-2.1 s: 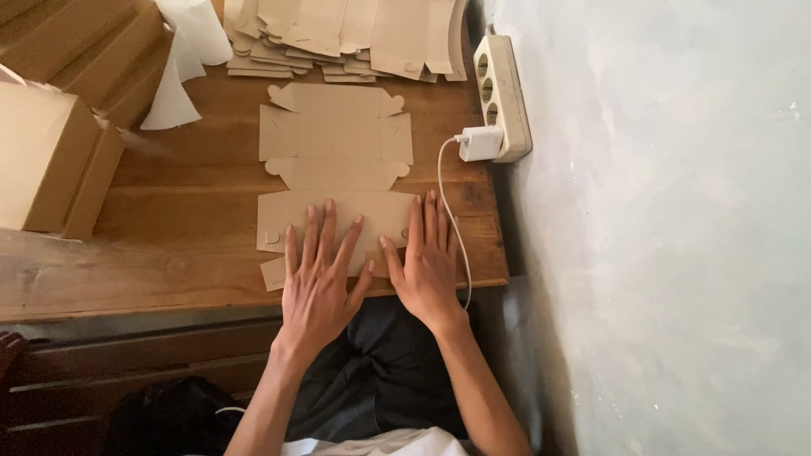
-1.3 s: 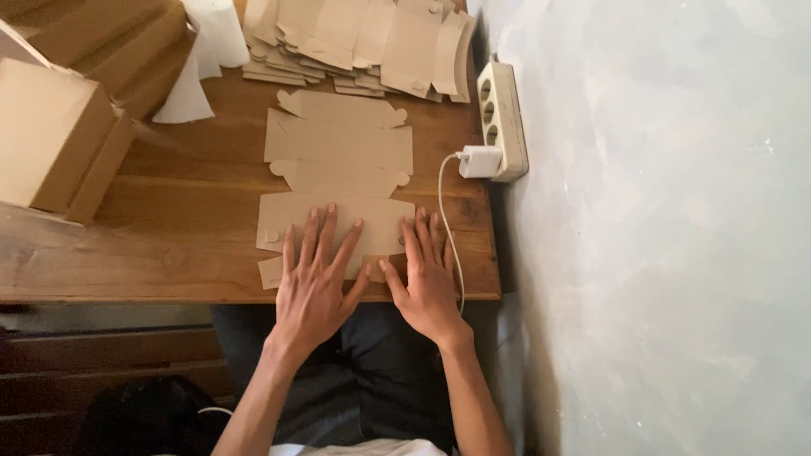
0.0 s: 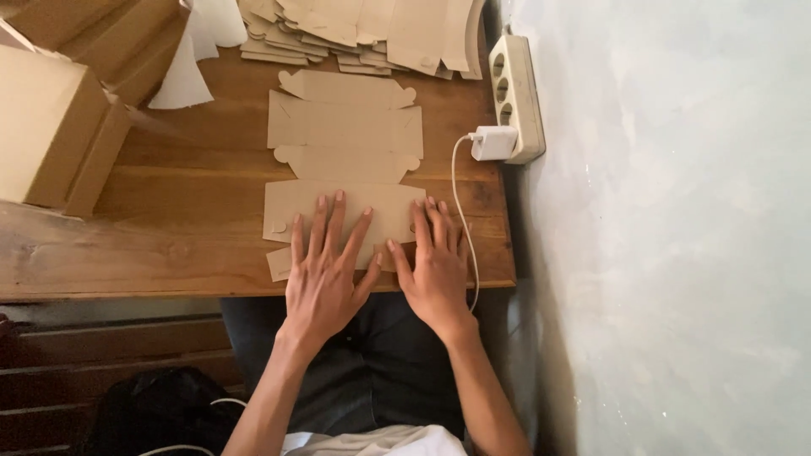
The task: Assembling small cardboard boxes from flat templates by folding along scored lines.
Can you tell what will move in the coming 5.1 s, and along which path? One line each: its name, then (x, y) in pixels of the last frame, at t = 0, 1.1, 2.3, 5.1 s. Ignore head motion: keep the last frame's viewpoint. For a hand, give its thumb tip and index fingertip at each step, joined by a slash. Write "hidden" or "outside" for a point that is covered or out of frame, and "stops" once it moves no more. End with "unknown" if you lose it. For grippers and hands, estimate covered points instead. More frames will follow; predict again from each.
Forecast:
right hand: (389, 243)/(413, 208) (385, 252)/(410, 209) (390, 241)/(414, 204) (413, 269)/(429, 230)

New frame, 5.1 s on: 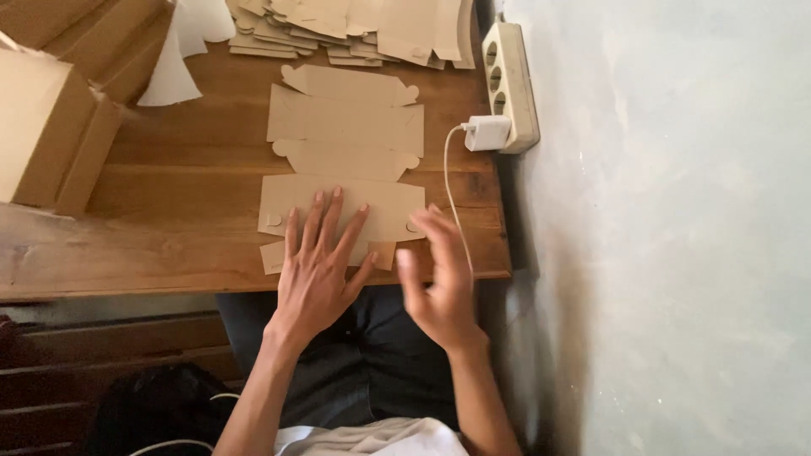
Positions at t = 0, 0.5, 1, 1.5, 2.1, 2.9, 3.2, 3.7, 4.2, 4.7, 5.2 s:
flat brown cardboard box template: (345, 166) (337, 164) (336, 164) (337, 163) (337, 164) (337, 164) (338, 165) (339, 166) (338, 165) (327, 164) (331, 164)
left hand: (375, 252)/(367, 209) (373, 248)/(356, 212) (371, 245)/(350, 223) (369, 244)/(349, 223) (370, 244)/(349, 223) (370, 244)/(349, 223) (370, 244)/(349, 223) (299, 262)/(275, 241) (300, 284)/(277, 254) (291, 270)/(282, 258) (290, 244)/(273, 245)
right hand: (403, 260)/(418, 220) (382, 237)/(396, 197) (381, 246)/(392, 211) (385, 232)/(402, 256) (388, 252)/(411, 267) (386, 217)/(400, 242) (386, 238)/(405, 255) (385, 250)/(408, 263) (366, 241)/(365, 242) (306, 250)/(349, 249) (309, 252)/(350, 249)

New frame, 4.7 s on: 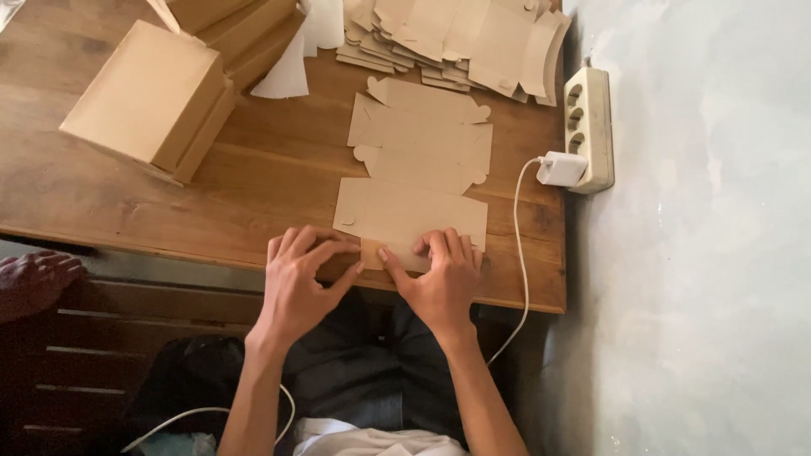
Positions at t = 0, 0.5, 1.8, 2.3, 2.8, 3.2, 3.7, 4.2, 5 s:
left hand: (363, 267)/(357, 254) (364, 242)/(349, 240) (365, 262)/(354, 239) (364, 243)/(353, 239) (366, 250)/(357, 237) (366, 254)/(360, 237) (369, 258)/(360, 237) (368, 251)/(360, 236) (367, 242)/(362, 233)

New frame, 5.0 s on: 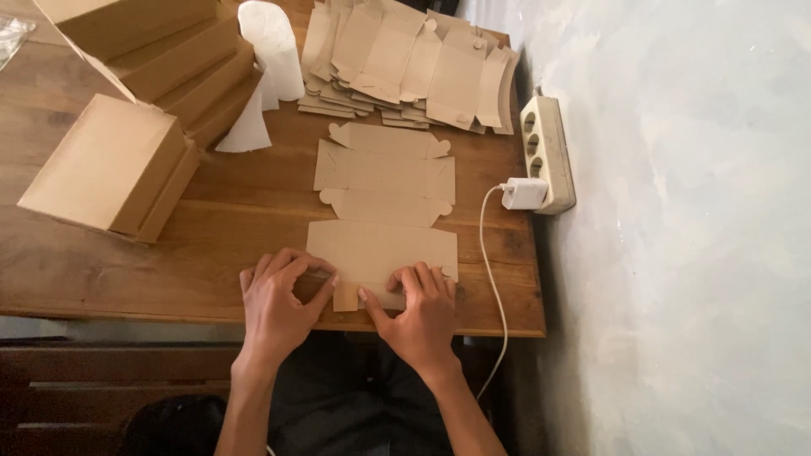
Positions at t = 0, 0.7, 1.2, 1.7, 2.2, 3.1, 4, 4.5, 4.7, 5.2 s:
left hand: (337, 282)/(332, 274) (335, 300)/(330, 278) (328, 297)/(345, 283) (333, 294)/(324, 291) (340, 265)/(333, 253) (424, 322)/(415, 271) (430, 330)/(413, 274) stops
right hand: (364, 293)/(389, 294) (363, 291)/(392, 295) (433, 295)/(409, 278) (447, 289)/(444, 283) (421, 281)/(431, 276) (433, 285)/(447, 287) (421, 270)/(445, 289) (426, 285)/(447, 289) (422, 268)/(450, 272) (418, 270)/(445, 272)

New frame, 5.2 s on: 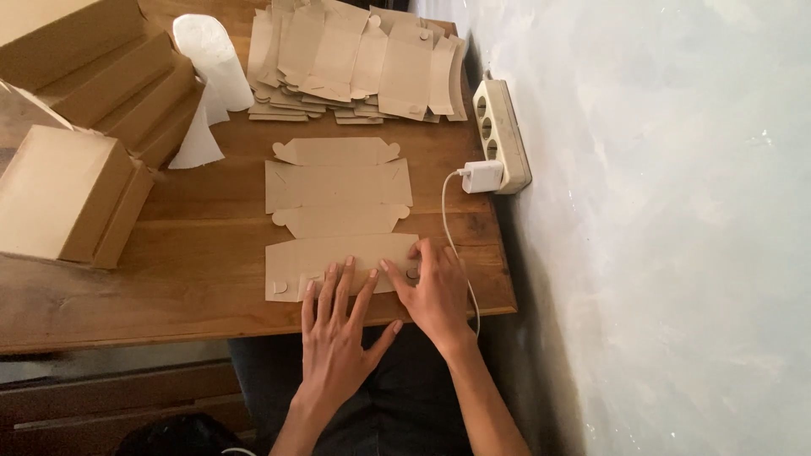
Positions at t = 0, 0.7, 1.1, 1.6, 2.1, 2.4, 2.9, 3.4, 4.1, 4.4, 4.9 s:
left hand: (399, 321)/(376, 270) (398, 322)/(375, 270) (397, 321)/(374, 271) (398, 322)/(375, 272) (398, 322)/(375, 271) (398, 322)/(374, 271) (343, 396)/(333, 381) (234, 455)/outside (351, 328)/(308, 272) (325, 315)/(319, 282) (311, 301)/(313, 285)
right hand: (383, 265)/(410, 263) (385, 268)/(412, 257) (380, 256)/(416, 268) (392, 285)/(407, 287) (384, 265)/(410, 282) (380, 254)/(409, 280) (390, 284)/(406, 286) (388, 285)/(404, 286) (382, 259)/(410, 284) (389, 279)/(405, 279) (347, 284)/(364, 285)

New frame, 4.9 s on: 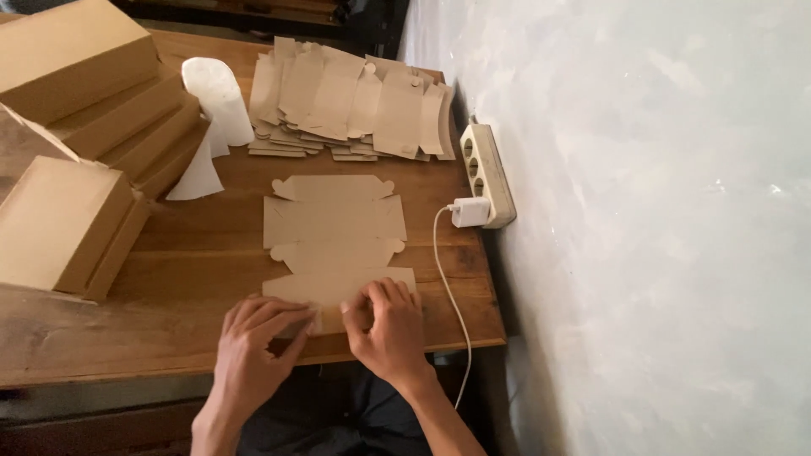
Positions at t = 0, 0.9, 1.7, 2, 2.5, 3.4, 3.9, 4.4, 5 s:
left hand: (308, 330)/(311, 314) (313, 327)/(310, 298) (309, 317)/(309, 296) (312, 336)/(316, 302) (309, 325)/(312, 294) (311, 322)/(311, 296) (316, 337)/(316, 299) (313, 330)/(312, 296) (314, 338)/(317, 304)
right hand: (346, 312)/(361, 314) (331, 327)/(366, 323) stops

